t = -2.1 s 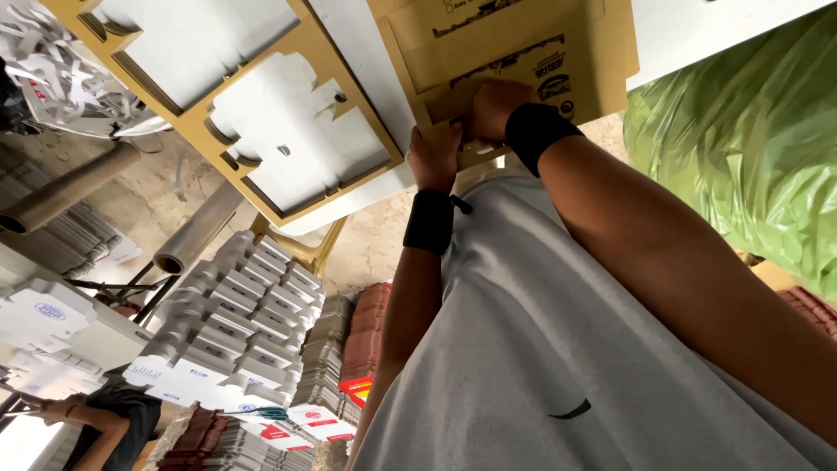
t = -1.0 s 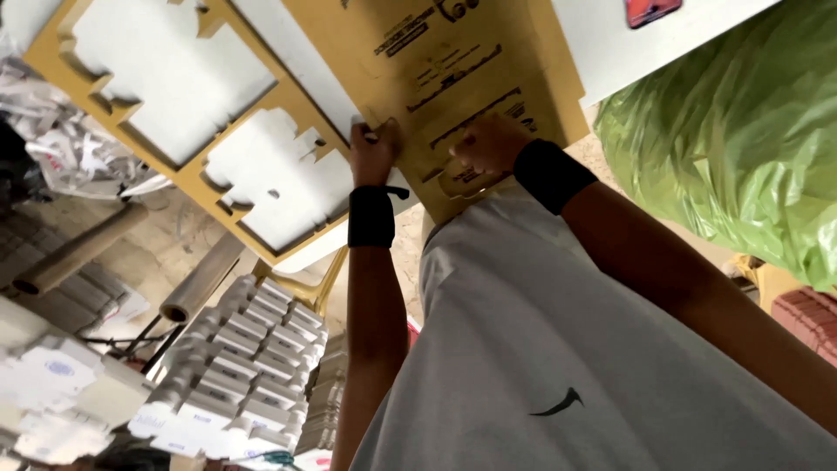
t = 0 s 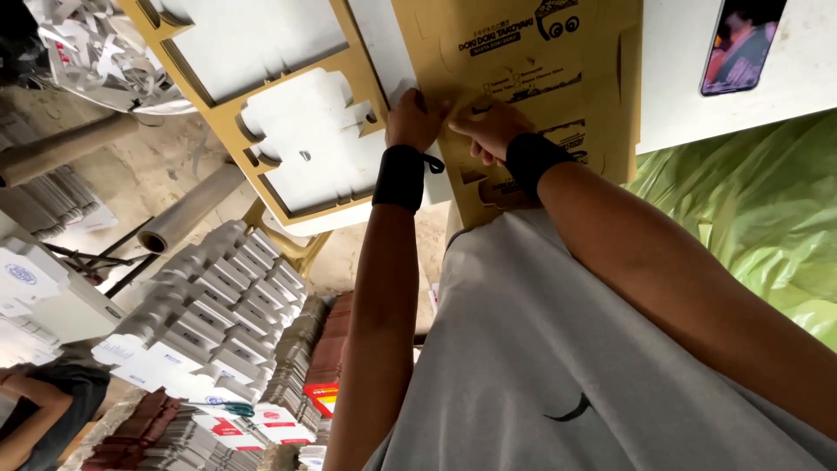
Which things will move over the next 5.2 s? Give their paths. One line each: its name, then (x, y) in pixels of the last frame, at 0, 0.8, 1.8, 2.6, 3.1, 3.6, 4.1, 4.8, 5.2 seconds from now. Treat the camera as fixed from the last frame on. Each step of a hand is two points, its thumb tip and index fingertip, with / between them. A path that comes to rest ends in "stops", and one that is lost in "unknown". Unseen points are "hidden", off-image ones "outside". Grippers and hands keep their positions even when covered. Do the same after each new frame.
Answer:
brown printed die-cut cardboard sheets: (517, 50) (514, 52) (512, 51) (509, 53) (514, 56) (515, 56) (531, 45) (511, 55) (517, 68)
brown printed box blanks: (539, 128) (539, 127) (544, 127) (540, 127) (545, 124) (543, 123) (553, 118) (538, 126) (542, 130)
left hand: (451, 106)/(426, 107) (451, 119)/(433, 126) (446, 124)/(431, 131) (450, 119)/(428, 122) (458, 132)/(436, 127) (446, 118)/(427, 104) (465, 132)/(452, 127) (458, 161)/(446, 162) (463, 165)/(442, 170)
right hand: (445, 124)/(468, 153) (440, 123)/(463, 144) (457, 130)/(477, 144) (446, 122)/(469, 145) (464, 144)/(477, 153) (451, 106)/(471, 146) (470, 115)/(473, 130) (450, 109)/(476, 142) (475, 137)/(488, 161)

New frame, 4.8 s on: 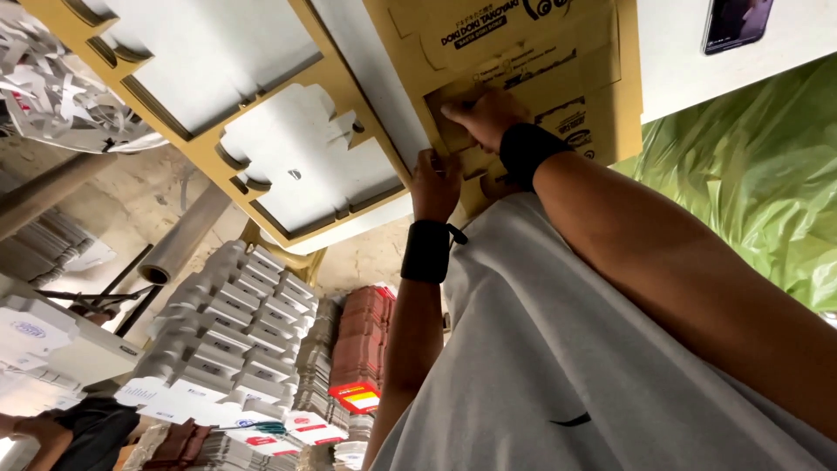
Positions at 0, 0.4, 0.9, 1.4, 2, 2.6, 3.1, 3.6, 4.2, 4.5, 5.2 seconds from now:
brown printed die-cut cardboard sheets: (500, 39) (508, 53) (506, 38) (494, 41) (481, 41) (483, 32) (479, 32) (477, 29) (489, 41) (493, 44) (509, 83)
brown printed box blanks: (536, 111) (541, 115) (533, 121) (529, 120) (518, 119) (522, 118) (520, 121) (520, 120) (523, 123) (525, 119) (534, 129)
left hand: (456, 157)/(443, 160) (461, 161)/(440, 168) (464, 155)/(443, 155) (463, 162)/(439, 162) (458, 168)/(435, 165) (461, 164)/(437, 162) (478, 159)/(441, 161) (461, 176)/(441, 173) (460, 169)/(436, 166) (456, 169)/(438, 166) (464, 172)/(449, 175)
right hand: (441, 106)/(474, 138) (472, 132)/(488, 157) (468, 174)/(502, 185) (467, 169)/(501, 182) (481, 166)/(491, 179) (488, 160)/(490, 178) (480, 166)/(484, 179) (478, 163)/(483, 167) (478, 175)/(491, 177) (474, 171)/(491, 173) (481, 181)/(498, 191)

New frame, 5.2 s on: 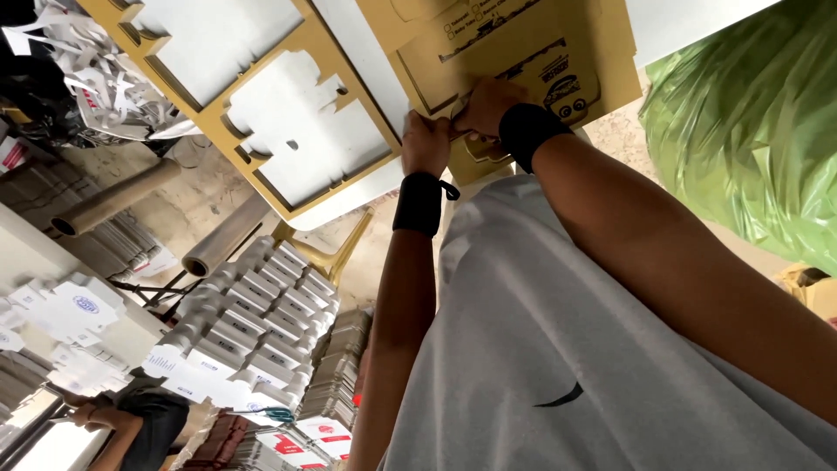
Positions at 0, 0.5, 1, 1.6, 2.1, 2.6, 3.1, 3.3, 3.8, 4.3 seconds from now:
brown printed die-cut cardboard sheets: (477, 20) (478, 18) (476, 22) (477, 25) (475, 27) (478, 27) (480, 13) outside outside outside
left hand: (442, 122)/(431, 129) (440, 126)/(430, 125) (437, 127)/(429, 121) (440, 128)/(431, 121) (440, 125)/(429, 124) (437, 125)/(429, 124) (443, 124)/(428, 127) (444, 122)/(430, 124) (477, 121)/(432, 81) (526, 92)/outside
right hand: (460, 129)/(476, 137) (453, 134)/(482, 128) (457, 125)/(483, 142) (459, 122)/(481, 141) (454, 122)/(481, 140) (453, 123)/(482, 141) (489, 96)/(511, 116) (621, 47)/(630, 64) (629, 67)/(615, 79) (630, 71)/(610, 88)

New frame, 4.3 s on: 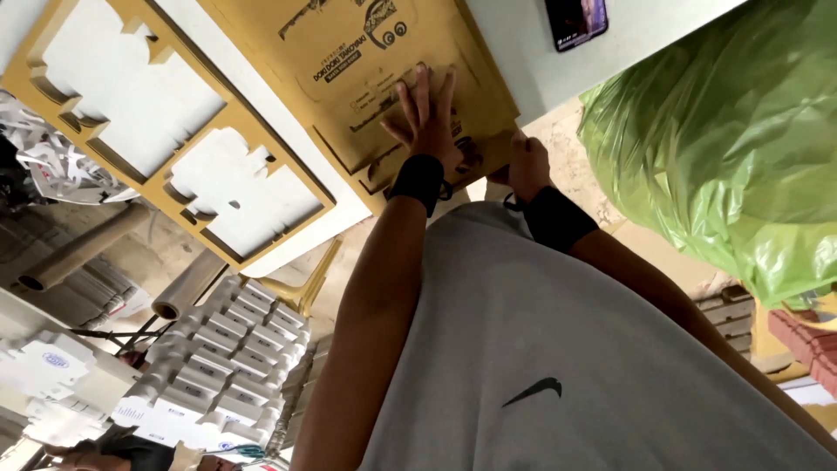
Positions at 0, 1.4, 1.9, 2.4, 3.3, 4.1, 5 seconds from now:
brown printed die-cut cardboard sheets: (366, 68) (363, 73) (373, 76) (384, 74) (382, 73) (372, 61) (374, 64)
left hand: (433, 157)/(452, 73) (481, 151)/(455, 83) (478, 152)/(461, 82) (482, 153)/(461, 81) (471, 152)/(459, 84) (477, 88)/(385, 48) (490, 121)/(420, 56)
right hand: (518, 135)/(507, 146) (484, 138)/(485, 151) (490, 118)/(474, 129) (487, 114)/(488, 137) (499, 86)/(484, 135) (477, 101)/(506, 112) (470, 104)/(491, 112)

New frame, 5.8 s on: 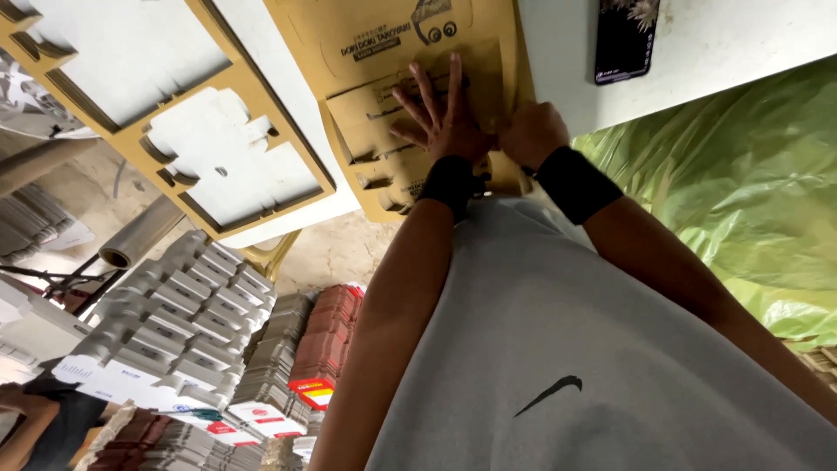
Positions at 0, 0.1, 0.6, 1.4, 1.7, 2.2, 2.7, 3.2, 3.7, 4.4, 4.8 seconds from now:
brown printed die-cut cardboard sheets: (399, 55) (400, 56) (399, 52) (393, 47) (400, 45) (400, 53) (392, 46) (400, 53) (397, 47) (402, 44) (386, 44)
left hand: (500, 126)/(452, 56) (496, 121)/(452, 55) (498, 132)/(452, 56) (485, 136)/(450, 56) (479, 132)/(446, 51) (490, 134)/(451, 52) (489, 70)/(392, 3) (488, 45)/(393, 1) (485, 55)/outside (490, 34)/outside (466, 40)/(386, 2)
right hand: (496, 118)/(522, 132) (492, 122)/(512, 137) (495, 116)/(506, 132) (520, 91)/(522, 124) (513, 93)/(506, 127) (511, 49)/(533, 69) (494, 20)/(522, 35) (470, 20)/(509, 41) (476, 19)/(500, 38) (476, 15)/(515, 41) (473, 31)/(480, 33)

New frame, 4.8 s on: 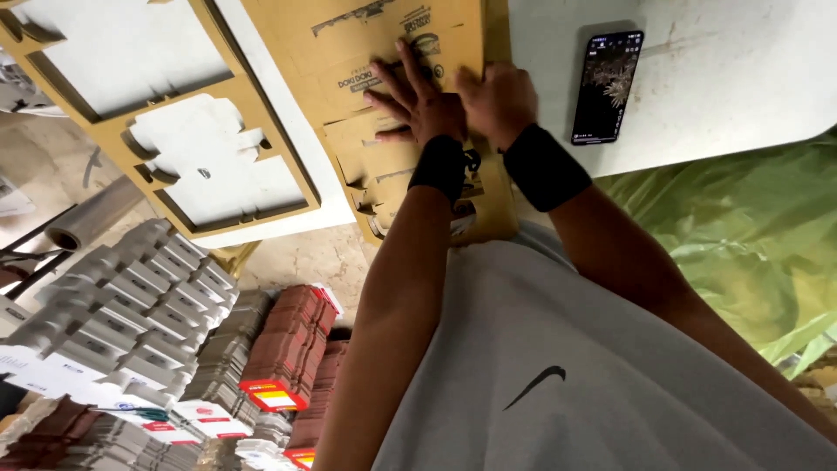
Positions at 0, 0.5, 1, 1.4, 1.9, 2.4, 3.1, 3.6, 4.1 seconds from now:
brown printed die-cut cardboard sheets: (390, 85) (399, 80) (396, 73) (398, 91) (401, 77) (404, 80) (395, 70) (399, 84) (412, 103)
brown printed box blanks: (416, 170) (421, 168) (416, 174) (417, 177) (426, 162) (425, 157) (426, 154) (434, 164) (562, 219)
left hand: (464, 94)/(396, 50) (450, 107)/(342, 93) (448, 99)/(343, 93) (438, 100)/(343, 101) (457, 101)/(346, 91) (457, 103)/(348, 91) (449, 227)/(446, 221) (451, 231)/(438, 235) (430, 197)/(427, 191)
right hand: (470, 86)/(477, 90) (473, 61)/(478, 87) (464, 77)/(463, 80) (447, 91)/(449, 87) (479, 65)/(491, 57) (509, 189)/(508, 185) (559, 178)/(539, 172) (461, 187)/(467, 176) (609, 240)/(618, 227)

